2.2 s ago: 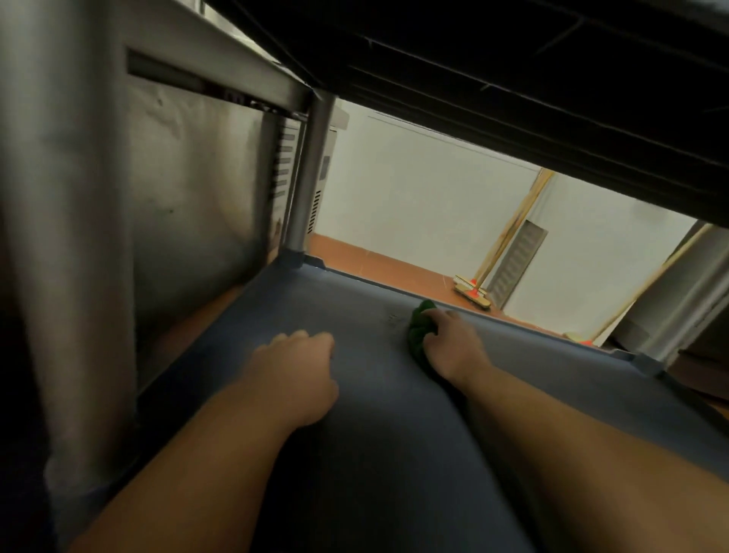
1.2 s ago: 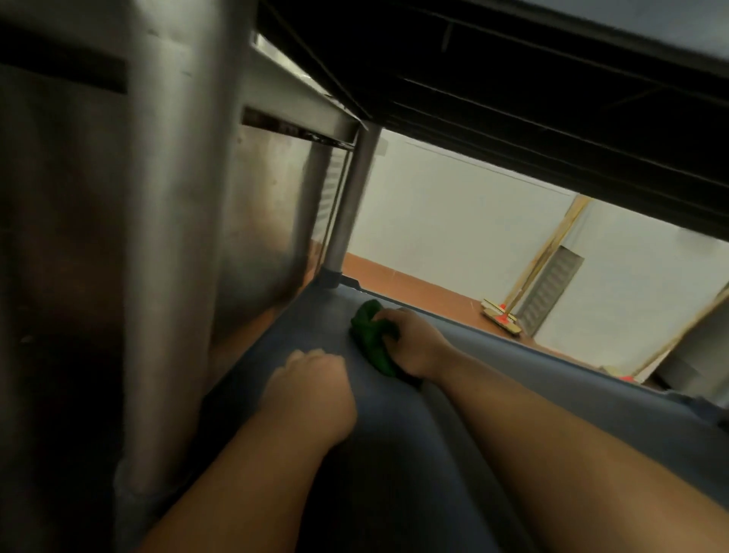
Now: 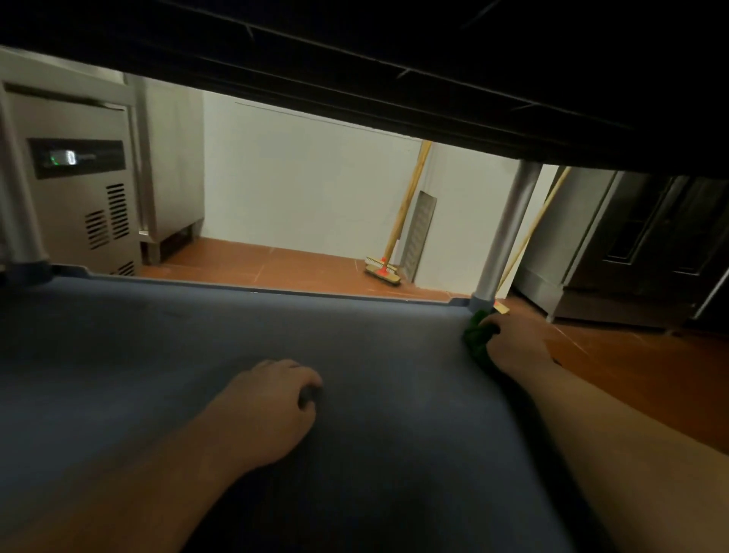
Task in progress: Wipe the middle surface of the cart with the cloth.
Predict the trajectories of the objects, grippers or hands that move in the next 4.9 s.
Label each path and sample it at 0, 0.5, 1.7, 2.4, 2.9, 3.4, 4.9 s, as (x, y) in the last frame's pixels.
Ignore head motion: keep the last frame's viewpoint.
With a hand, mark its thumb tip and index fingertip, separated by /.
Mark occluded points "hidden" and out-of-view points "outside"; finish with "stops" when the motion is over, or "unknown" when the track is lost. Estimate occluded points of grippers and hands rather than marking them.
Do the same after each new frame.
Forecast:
green cloth: (480, 340) (325, 316) outside (363, 321) (487, 328) (296, 298) (519, 359)
left hand: (319, 392)/(334, 371) (131, 377)/(146, 371) outside (226, 336)/(233, 315) (340, 376)/(341, 356) (70, 382)/(79, 366) (263, 366)/(278, 327)
right hand: (496, 338)/(478, 330) (335, 317)/(322, 305) outside (376, 315)/(365, 310) (492, 322)/(487, 330) (299, 289)/(299, 284) (530, 351)/(517, 352)

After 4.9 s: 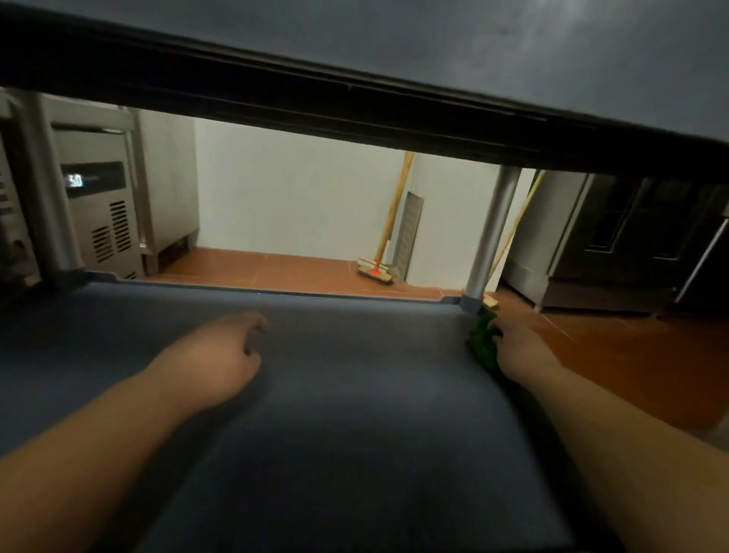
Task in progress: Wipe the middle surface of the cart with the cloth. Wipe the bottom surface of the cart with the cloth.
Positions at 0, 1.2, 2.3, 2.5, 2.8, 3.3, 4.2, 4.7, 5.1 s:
green cloth: (484, 340) outside (491, 401) (319, 406) (217, 434) outside (571, 473) (498, 542) outside
left hand: (258, 350)/(270, 319) outside (187, 419)/(204, 382) (45, 413)/(71, 377) outside outside (346, 454)/(353, 424) outside/(285, 520) outside
right hand: (493, 332)/(483, 333) outside (502, 390)/(487, 382) (326, 393)/(318, 389) outside outside (567, 484)/(557, 436) outside/(506, 514) outside

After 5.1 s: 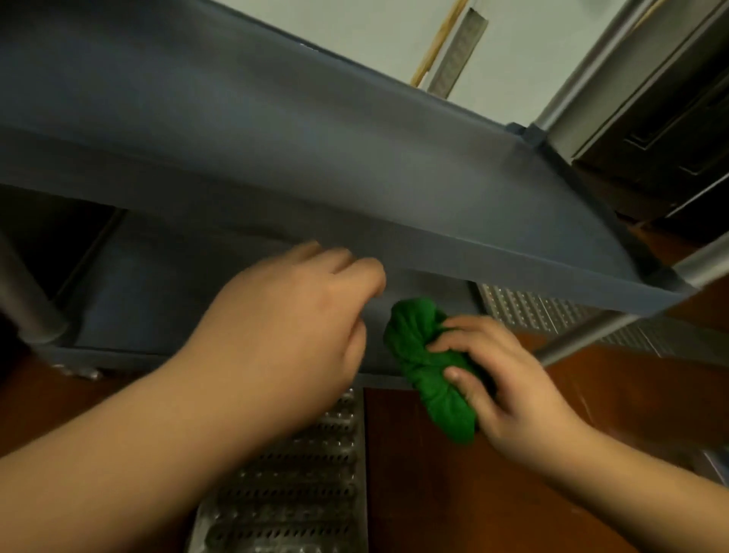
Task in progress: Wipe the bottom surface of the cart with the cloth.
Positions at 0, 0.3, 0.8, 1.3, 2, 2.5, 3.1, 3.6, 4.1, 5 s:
green cloth: (431, 365) (391, 405) (471, 348) (456, 349) (399, 345) (314, 332) (170, 299) (83, 305) (321, 322) (438, 334)
left hand: (350, 319)/(367, 299) (286, 340)/(298, 324) (304, 331)/(317, 311) (301, 346)/(311, 323) (206, 347)/(219, 323) (132, 354)/(146, 324) outside/(11, 308) (18, 349)/(25, 312) (221, 336)/(228, 311) (284, 341)/(287, 316)
right hand: (447, 363)/(431, 343) (400, 405)/(391, 393) (483, 344)/(480, 334) (457, 356)/(463, 334) (405, 349)/(406, 326) (317, 340)/(322, 313) (164, 318)/(172, 283) (92, 313)/(86, 293) (332, 328)/(325, 310) (444, 332)/(454, 315)

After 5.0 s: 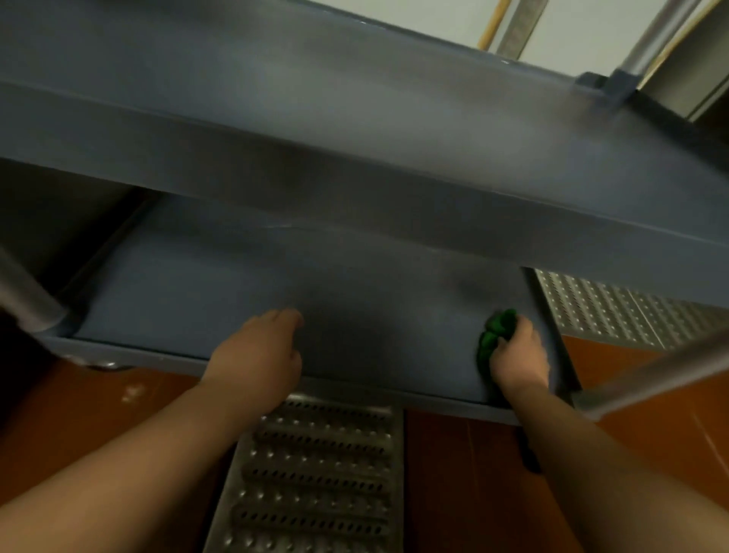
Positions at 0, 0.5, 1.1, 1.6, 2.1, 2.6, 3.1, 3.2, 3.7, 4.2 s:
green cloth: (494, 343) (380, 303) (232, 279) (120, 283) (395, 307) (520, 323) (441, 290) (424, 286) (305, 257) (132, 256)
left hand: (292, 345)/(300, 316) (119, 349)/(134, 318) outside/(19, 292) (16, 330)/(32, 296) (275, 320)/(286, 293) (341, 307)/(347, 281) (253, 302)/(263, 280) (233, 297)/(243, 276) (117, 293)/(128, 268) (35, 305)/(42, 272)
right hand: (502, 341)/(515, 320) (382, 303)/(395, 288) (230, 278)/(245, 265) (128, 286)/(130, 257) (409, 305)/(406, 286) (527, 318)/(540, 303) (443, 279)/(449, 272) (426, 275)/(433, 267) (304, 249)/(313, 241) (138, 253)/(143, 236)

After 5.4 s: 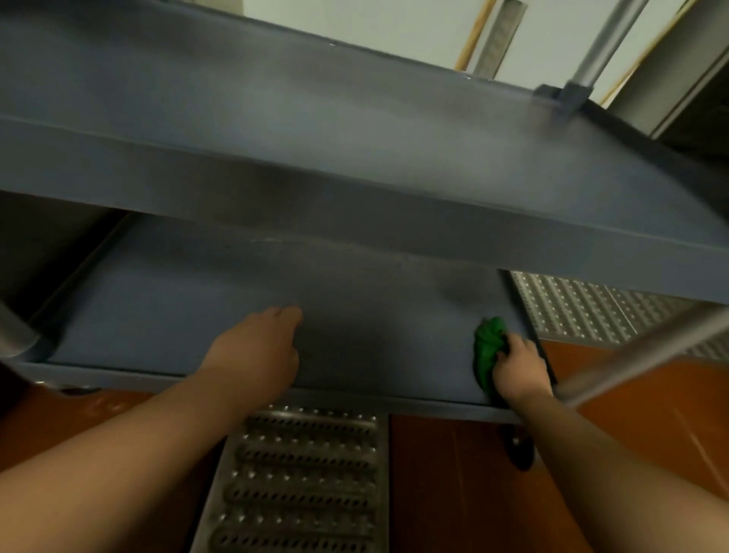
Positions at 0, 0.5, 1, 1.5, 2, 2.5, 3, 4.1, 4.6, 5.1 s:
green cloth: (490, 355) (383, 334) (187, 313) (61, 293) (91, 315) (293, 318) (313, 331) (310, 339) (296, 332) (339, 315)
left hand: (287, 343)/(299, 319) (167, 345)/(182, 316) outside/(14, 342) outside outside/(18, 329) (241, 346)/(250, 312) (314, 329)/(309, 321) (278, 344)/(260, 319) (290, 328)/(292, 321) (312, 314)/(305, 312)
right hand: (500, 355)/(503, 336) (386, 346)/(397, 324) (183, 331)/(202, 296) (49, 308)/(62, 288) (103, 298)/(84, 286) (303, 308)/(292, 294) (337, 343)/(327, 308) (299, 336)/(313, 302) (310, 320)/(278, 329) (325, 329)/(320, 312)

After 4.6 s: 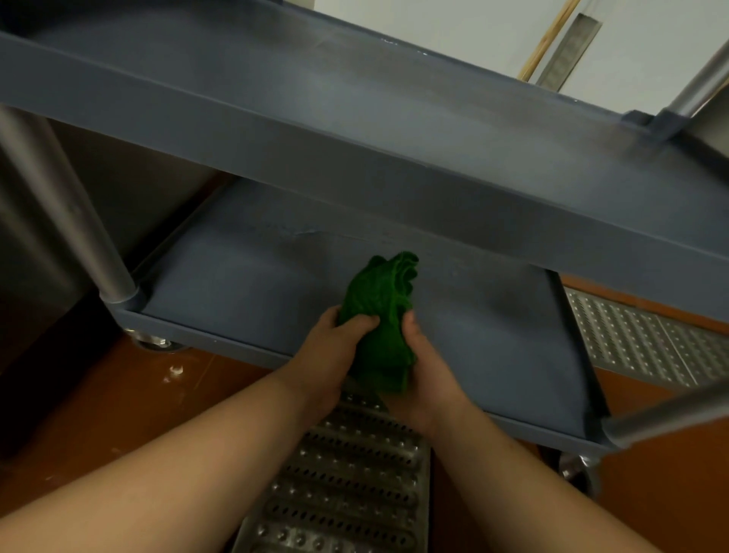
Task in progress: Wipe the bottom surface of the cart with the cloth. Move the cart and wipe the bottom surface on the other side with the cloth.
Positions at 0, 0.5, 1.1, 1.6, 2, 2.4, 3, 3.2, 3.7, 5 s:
green cloth: (380, 323) (413, 312) (542, 311) (354, 274) (186, 267) (285, 341) hidden hidden hidden hidden
left hand: (378, 318)/(374, 312) (390, 308)/(379, 305) (330, 322)/(342, 295) (226, 316)/(234, 287) (145, 308)/(150, 287) (76, 339)/(85, 305) unknown
right hand: (399, 313)/(361, 318) (400, 324)/(394, 308) (537, 325)/(544, 317) (353, 279)/(359, 269) (202, 275)/(200, 251) (307, 351)/(277, 334) unknown

